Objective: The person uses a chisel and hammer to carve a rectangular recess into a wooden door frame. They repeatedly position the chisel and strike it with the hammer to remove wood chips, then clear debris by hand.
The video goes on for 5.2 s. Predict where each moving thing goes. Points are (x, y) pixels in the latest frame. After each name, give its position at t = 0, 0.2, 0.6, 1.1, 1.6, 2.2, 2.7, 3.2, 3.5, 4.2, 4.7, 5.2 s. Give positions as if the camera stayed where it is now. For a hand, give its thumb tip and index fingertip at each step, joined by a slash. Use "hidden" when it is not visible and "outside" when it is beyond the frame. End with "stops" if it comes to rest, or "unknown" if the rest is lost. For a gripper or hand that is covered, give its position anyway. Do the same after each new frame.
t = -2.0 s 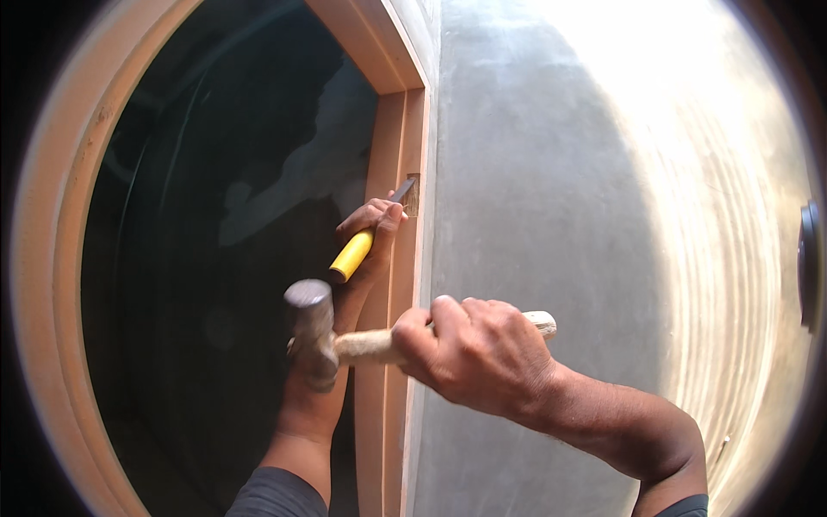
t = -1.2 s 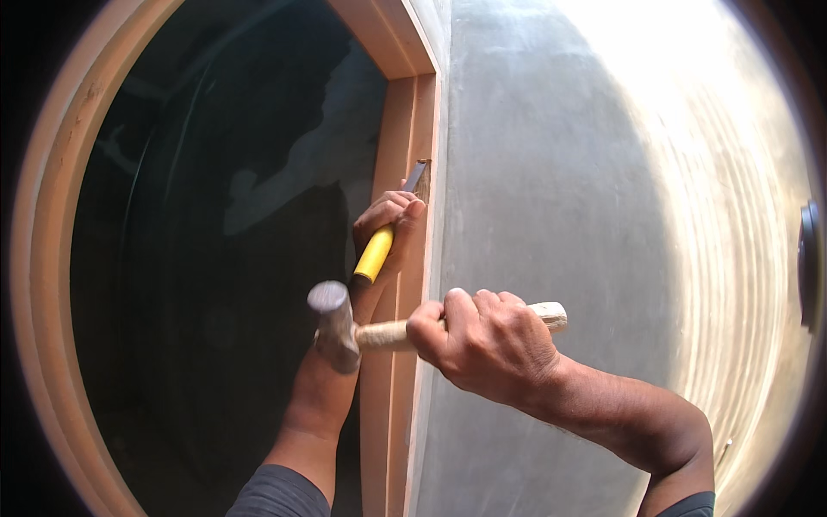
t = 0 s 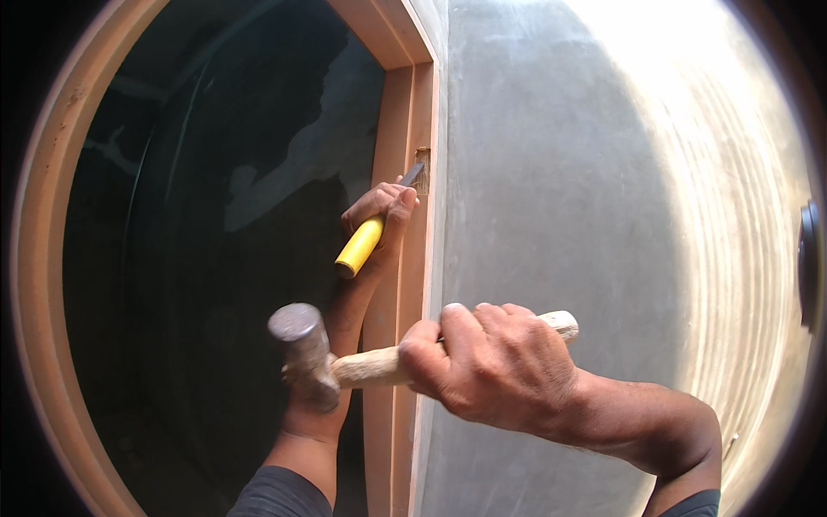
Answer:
yellow-handled chisel: (377, 220) (387, 219) (382, 221) (383, 225) (376, 220) (382, 218) (376, 232) (374, 231) (375, 226) (381, 240) (388, 228) (385, 248)
ball-peen hammer with wooden handle: (394, 363) (413, 294) (412, 366) (410, 354) (386, 330) (418, 302) (426, 355) (400, 370) (417, 303) (419, 325) (429, 341) (432, 384)
left hand: (399, 211)/(388, 231) (417, 202)/(400, 216) (411, 192)/(407, 219) (408, 197)/(403, 225) (399, 205)/(396, 211) (410, 199)/(398, 217) (405, 209)/(396, 234) (405, 207)/(397, 232) (409, 204)/(398, 225) (412, 226)/(404, 234) (414, 206)/(405, 230) (412, 224)/(404, 248)
right hand: (414, 345)/(442, 334) (433, 299)/(452, 298) (420, 363)/(458, 351) (418, 358)/(453, 341) (403, 326)/(432, 317) (435, 299)/(460, 297) (435, 350)/(473, 341) (415, 367)/(448, 352) (433, 310)/(458, 304) (444, 324)/(468, 324) (451, 328)/(472, 327) (451, 369)/(475, 367)

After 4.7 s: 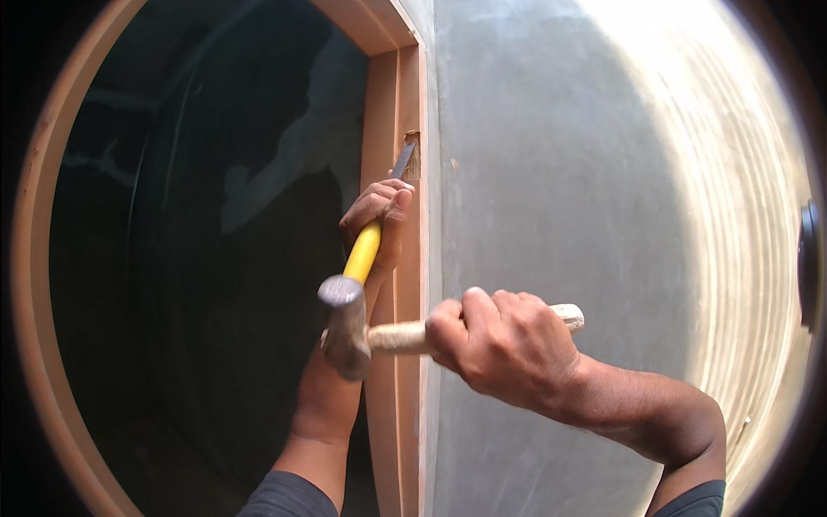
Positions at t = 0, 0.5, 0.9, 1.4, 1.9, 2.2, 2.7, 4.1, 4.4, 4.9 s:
yellow-handled chisel: (377, 220) (376, 240) (372, 241) (371, 244) (377, 239) (377, 232) (379, 233) (346, 172) (356, 222) (370, 252)
ball-peen hammer with wooden handle: (424, 336) (429, 380) (399, 409) (401, 366) (418, 351) (420, 334) (499, 331) (538, 489) (540, 483) (549, 478)
left hand: (403, 195)/(395, 219) (402, 213)/(396, 239) (399, 213)/(391, 240) (401, 227)/(393, 236) (411, 215)/(398, 239) (411, 207)/(402, 230) (409, 206)/(401, 229) (373, 135)/(377, 175) (376, 188)/(378, 216) (398, 228)/(390, 249)
right hand: (447, 320)/(468, 319) (448, 364)/(473, 361) (423, 378)/(448, 372) (430, 340)/(457, 338) (448, 339)/(467, 339) (446, 323)/(465, 319) (500, 343)/(527, 336) (515, 492)/(524, 497) (515, 490)/(527, 495) (524, 486)/(535, 495)

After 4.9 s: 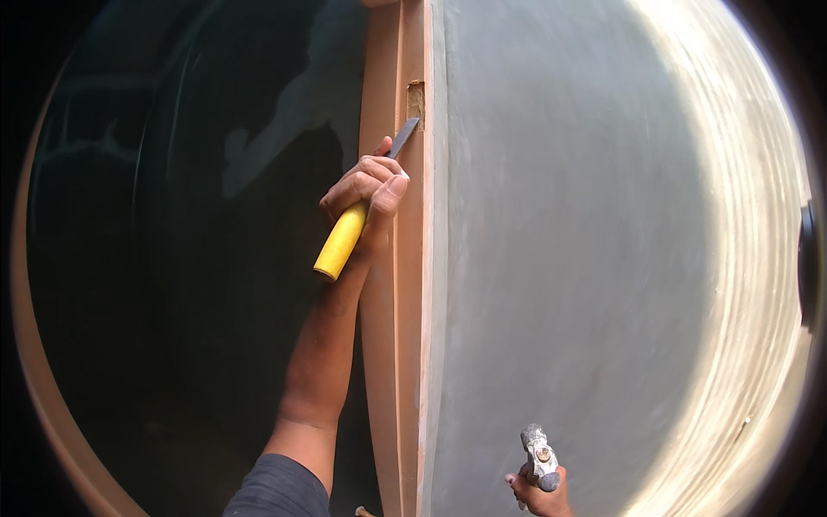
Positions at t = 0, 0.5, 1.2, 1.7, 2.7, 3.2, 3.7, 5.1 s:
yellow-handled chisel: (362, 203) (378, 199) (369, 185) (375, 188) (335, 163) (399, 91) (413, 89) (408, 65)
ball-peen hammer with wooden handle: (538, 468) (546, 443) (373, 292) (394, 280) (471, 316) (630, 183) (654, 165) hidden
left hand: (394, 177)/(384, 201) (408, 175)/(396, 197) (390, 187)/(381, 208) (407, 164)/(398, 185) (368, 133)/(364, 147) outside/(393, 21) outside/(408, 21) (414, 7)/(409, 28)
right hand: (511, 474)/(521, 484) (517, 455)/(535, 462) (393, 297)/(355, 255) (402, 286)/(369, 252) (497, 331)/(473, 277) (633, 216)/(636, 170) (647, 190)/(654, 150) outside

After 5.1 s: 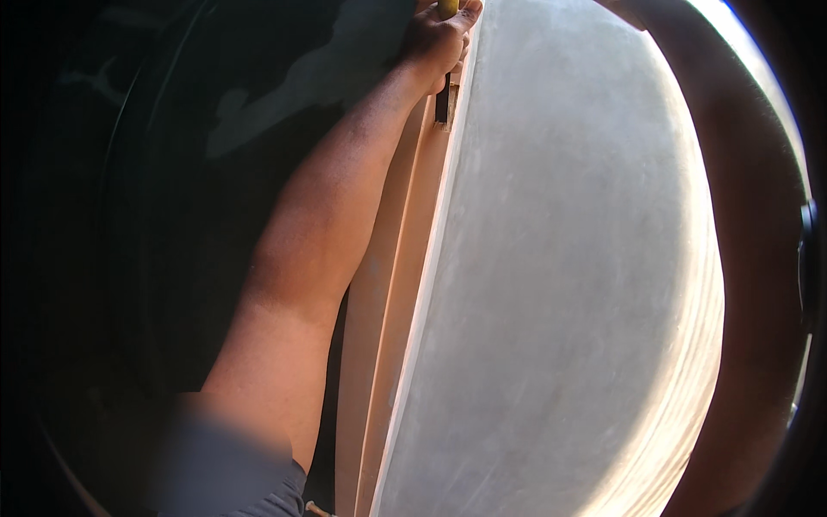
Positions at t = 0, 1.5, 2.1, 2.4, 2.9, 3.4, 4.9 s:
yellow-handled chisel: (446, 62) (444, 86) (443, 85) (443, 84) (373, 90) (435, 123) (429, 23)
left hand: (477, 3)/(462, 23) (474, 2)/(466, 25) (475, 3)/(467, 21) outside/(467, 18) (400, 0)/(389, 22) (431, 132)/(427, 121) outside
right hand: outside outside outside outside outside (698, 47)/(699, 48) (723, 132)/(718, 116)

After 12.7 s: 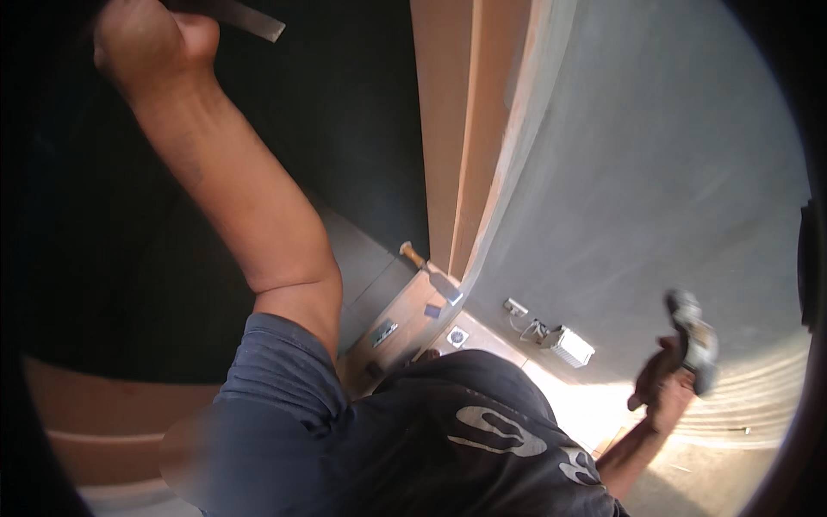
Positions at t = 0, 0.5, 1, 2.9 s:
yellow-handled chisel: (213, 10) (361, 239) (403, 274) (431, 290)
ball-peen hammer with wooden handle: (675, 359) (578, 329) (573, 333) (563, 341)
right hand: (679, 365)/(675, 337) (575, 339)/(572, 326) (570, 344)/(570, 331) (560, 349)/(563, 340)

